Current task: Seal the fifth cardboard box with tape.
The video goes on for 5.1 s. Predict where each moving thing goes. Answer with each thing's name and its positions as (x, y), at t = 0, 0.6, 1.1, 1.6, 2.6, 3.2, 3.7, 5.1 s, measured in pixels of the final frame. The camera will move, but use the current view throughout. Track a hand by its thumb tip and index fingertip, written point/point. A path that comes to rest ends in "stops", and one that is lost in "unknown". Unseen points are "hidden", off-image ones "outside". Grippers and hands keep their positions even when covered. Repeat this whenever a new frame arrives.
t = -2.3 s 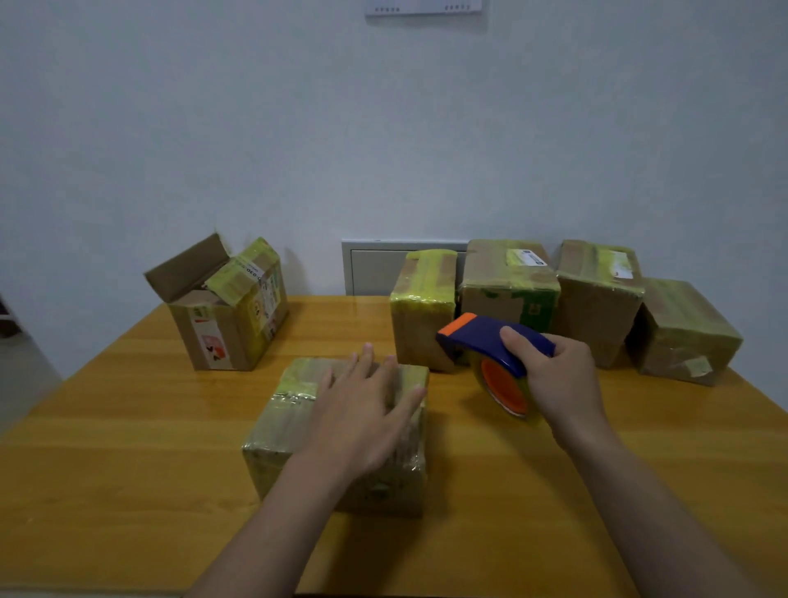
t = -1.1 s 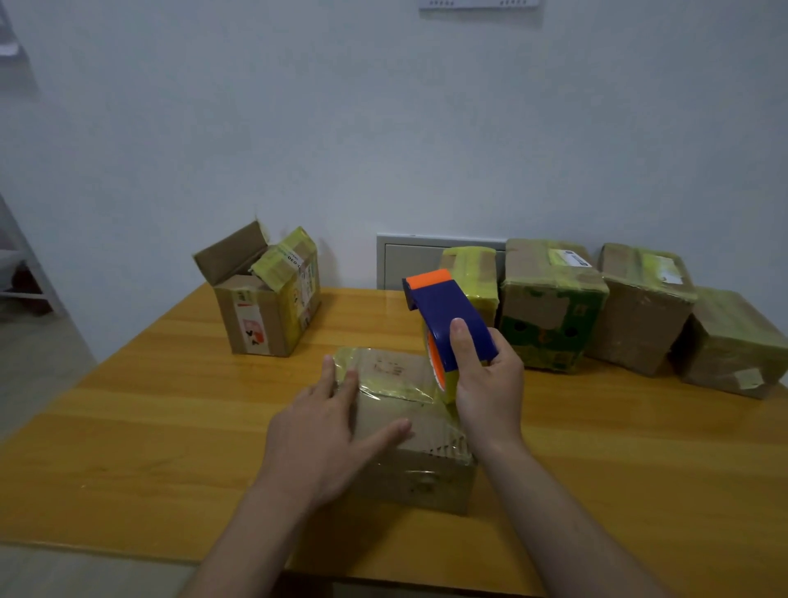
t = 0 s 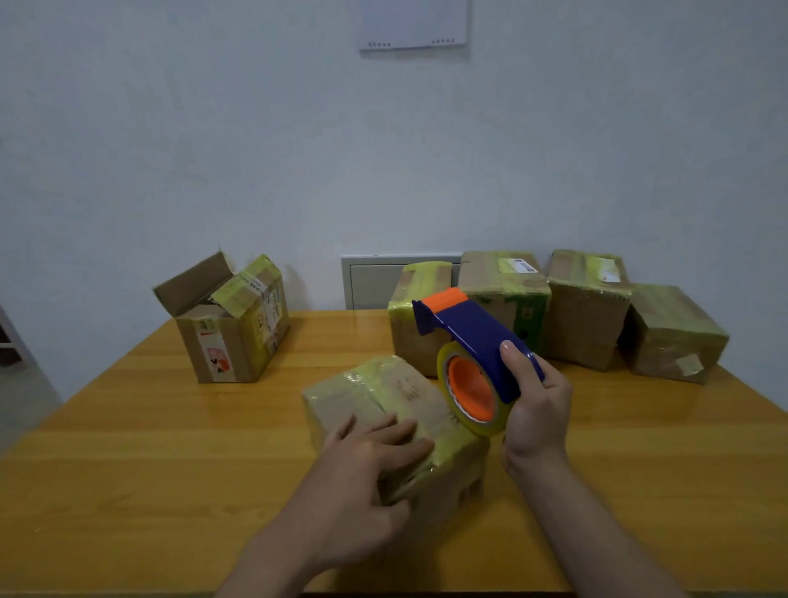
blue and orange tape dispenser: (478, 351) (469, 371) (449, 380) (439, 392) (448, 411) (450, 423) (427, 425) (504, 432)
low taped cardboard box with QR codes: (396, 438) (391, 431) (391, 431) (391, 431) (391, 431) (391, 431) (391, 431) (400, 416)
left hand: (409, 500)/(436, 427) (365, 351)/(381, 346) (370, 347)/(384, 367) (352, 369)/(409, 372) (372, 404)/(377, 408) (352, 411)/(353, 413) (348, 409)/(343, 413) (384, 379)/(388, 355)
right hand: (508, 343)/(488, 344) (500, 364)/(488, 382) (486, 373)/(469, 385) (486, 381)/(448, 372) (479, 397)/(474, 415) (462, 420)/(460, 409) (426, 420)/(435, 411) (521, 426)/(519, 429)

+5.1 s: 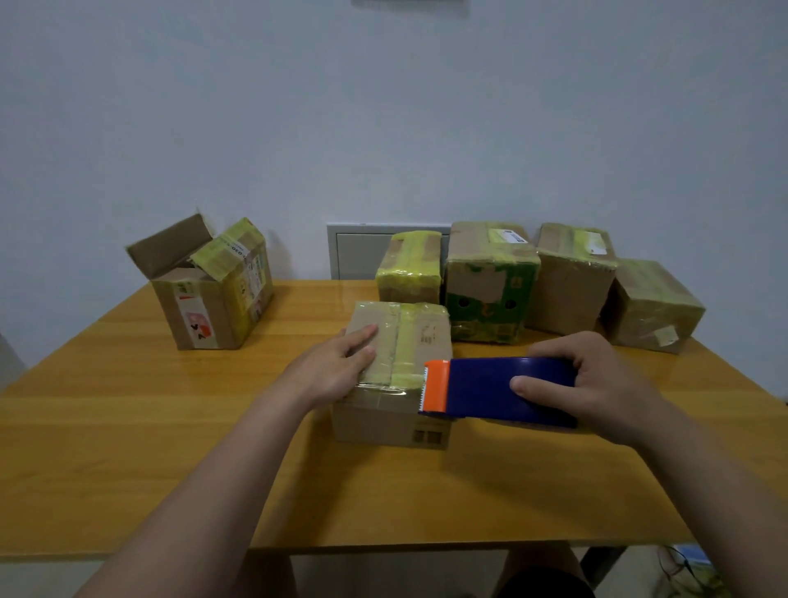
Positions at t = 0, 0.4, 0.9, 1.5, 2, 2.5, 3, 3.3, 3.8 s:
blue and orange tape dispenser: (497, 390) (500, 385) (507, 390) (527, 385) (528, 367) (504, 331) (456, 300) (439, 297) (461, 297)
low taped cardboard box with QR codes: (394, 374) (407, 373) (422, 374) (431, 376) (423, 372) (412, 365) (392, 351) (381, 347) (382, 354)
left hand: (374, 344)/(378, 321) (381, 337)/(382, 318) (420, 345)/(417, 320) (429, 347)/(420, 321) (469, 369)/(422, 324) (443, 356)/(422, 319) (373, 329)/(376, 346) (360, 346)/(373, 354) (418, 343)/(404, 369)
right hand: (515, 382)/(510, 388) (502, 375)/(510, 381) (511, 377)/(517, 383) (515, 369)/(538, 374) (524, 350)/(547, 378) (511, 318)/(514, 347) (470, 291)/(464, 314) (450, 289)/(448, 308) (477, 279)/(462, 300)

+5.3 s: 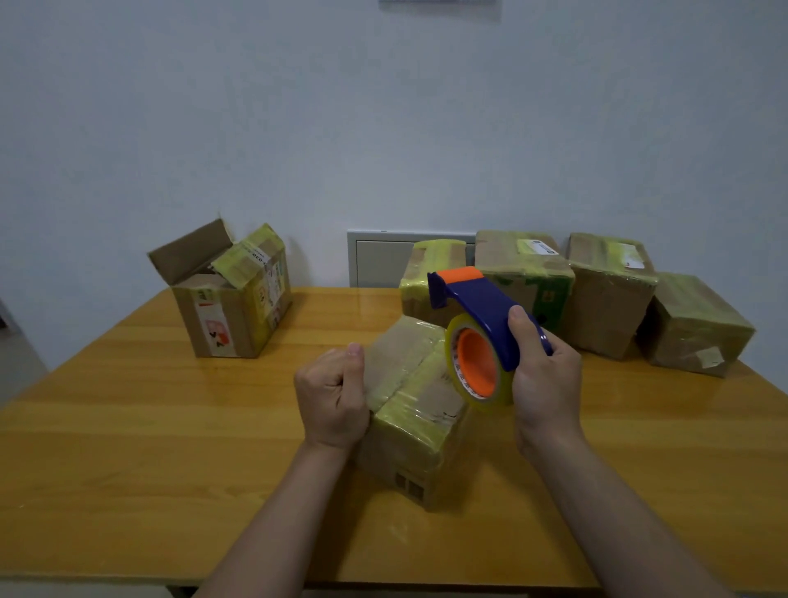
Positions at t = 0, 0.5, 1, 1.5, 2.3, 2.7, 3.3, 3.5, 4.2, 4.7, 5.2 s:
blue and orange tape dispenser: (485, 329) (486, 331) (482, 329) (480, 334) (516, 339) (519, 346) (498, 360) (487, 365) (502, 378) (541, 377) (533, 375)
low taped cardboard box with QR codes: (409, 407) (405, 406) (400, 402) (408, 396) (388, 403) (386, 397) (419, 395) stops
left hand: (349, 338)/(356, 387) (339, 369)/(349, 365) (361, 376)/(318, 360) (368, 372)/(307, 337) (345, 363)/(352, 342) (451, 445)/(434, 395) (377, 411)/(394, 360) (381, 342)/(402, 358) (390, 373)/(390, 380) (380, 389)/(374, 405) (374, 391)/(366, 406)
right hand: (517, 308)/(490, 324) (519, 309)/(492, 319) (515, 315)/(491, 323) (513, 315)/(488, 325) (555, 306)/(524, 321) (554, 315)/(530, 331) (537, 330)/(503, 339) (526, 339)/(492, 350) (533, 348)/(511, 371) (548, 343)/(536, 366) (537, 334)/(525, 363)

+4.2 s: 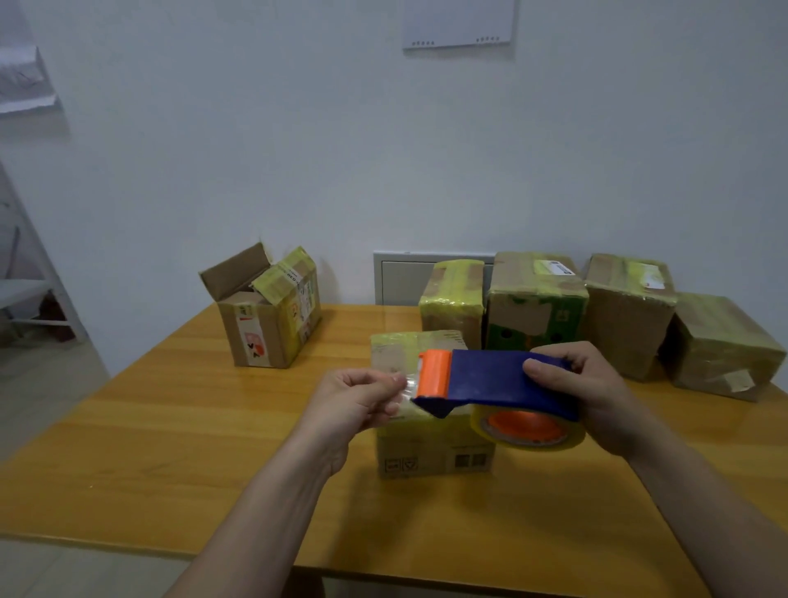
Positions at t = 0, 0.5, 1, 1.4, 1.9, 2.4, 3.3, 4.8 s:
blue and orange tape dispenser: (502, 388) (541, 390) (534, 388) (534, 388) (525, 394) (451, 400) (463, 405) (515, 418)
low taped cardboard box with QR codes: (431, 407) (431, 407) (431, 407) (431, 407) (431, 407) (383, 397) (374, 399) (380, 396)
left hand: (402, 382)/(402, 389) (395, 397)/(389, 411) (389, 399)/(382, 412) (389, 398)/(381, 410) (387, 402)/(364, 395) (329, 385)/(337, 366) (366, 360)/(363, 342) (391, 368)/(373, 339)
right hand: (529, 361)/(512, 383) (545, 358)/(538, 380) (537, 349)/(528, 376) (538, 345)/(526, 378) (534, 361)/(531, 390) (456, 365)/(450, 390) (471, 371)/(468, 399) (515, 383)/(520, 417)

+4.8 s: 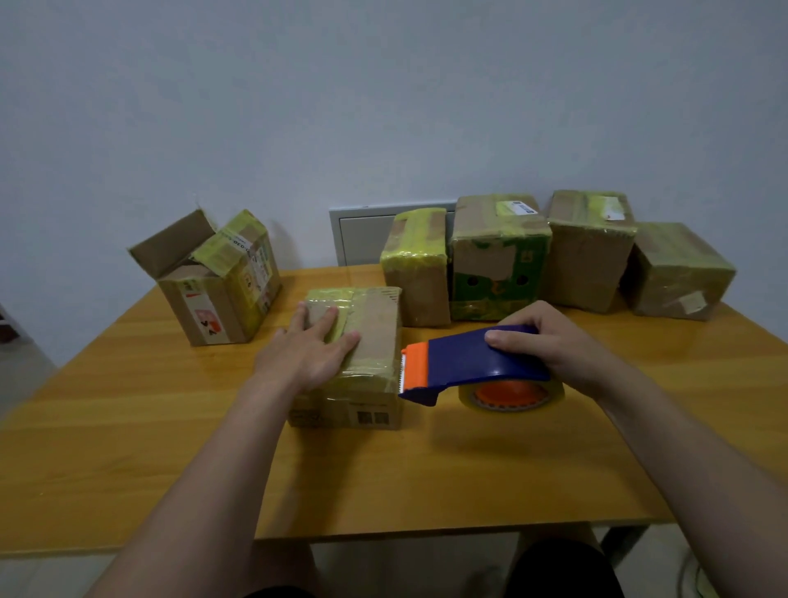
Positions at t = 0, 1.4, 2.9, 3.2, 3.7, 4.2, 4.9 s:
blue and orange tape dispenser: (483, 365) (458, 356) (429, 307) (408, 291) (410, 278) (444, 297) (455, 309)
low taped cardboard box with QR codes: (348, 359) (345, 362) (345, 364) (341, 366) (328, 365) (334, 361) (348, 368)
left hand: (356, 329)/(335, 301) (365, 334)/(335, 306) (323, 313)/(329, 338) (298, 336)/(318, 333) (346, 317)/(351, 359) (391, 341)/(375, 356) (322, 324)/(305, 307)
right hand: (481, 330)/(488, 363) (420, 329)/(457, 340) (452, 277)/(444, 315) (438, 262)/(423, 291) (440, 261)/(423, 285) (473, 282)/(449, 308) (492, 293)/(461, 305)

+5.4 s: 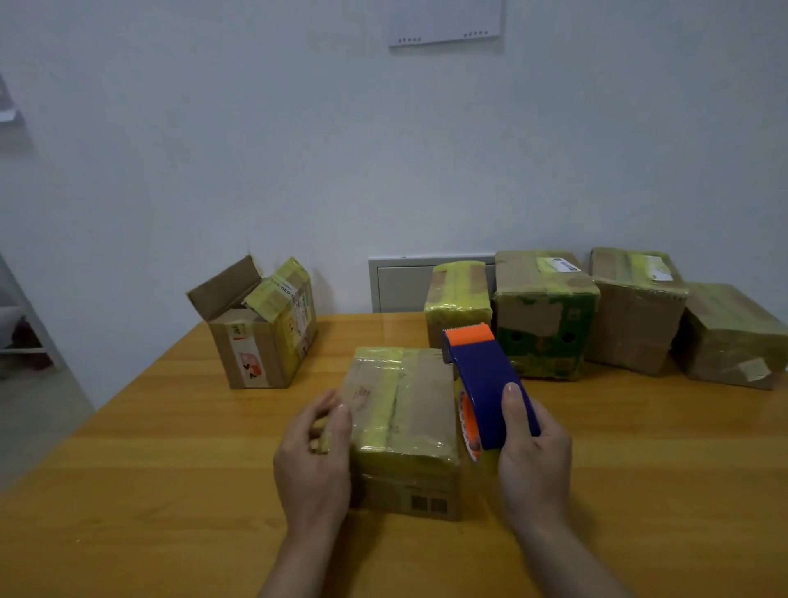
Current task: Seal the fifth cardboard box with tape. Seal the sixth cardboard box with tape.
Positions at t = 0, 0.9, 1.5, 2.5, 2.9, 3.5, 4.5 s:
blue and orange tape dispenser: (488, 390) (468, 396) (461, 397) (412, 397) (427, 395) (612, 369) (547, 245)
low taped cardboard box with QR codes: (396, 432) (370, 378) (393, 328) (386, 320) stops
cardboard box with flaps, yellow tape and red-white labels: (261, 324) (261, 324) (261, 324) (245, 345) (257, 413) (459, 426) (450, 410)
left hand: (339, 399)/(334, 390) (368, 404)/(350, 368) (383, 345)/(361, 308) (268, 349)/(238, 358) (282, 424)/(250, 417) (422, 447)/(347, 322) (406, 374)/(422, 356)
right hand: (509, 388)/(487, 387) (489, 399)/(471, 402) (474, 398)/(462, 398) (426, 393)/(403, 407) (440, 397)/(414, 407) (637, 382)/(582, 405) (584, 223)/(536, 245)

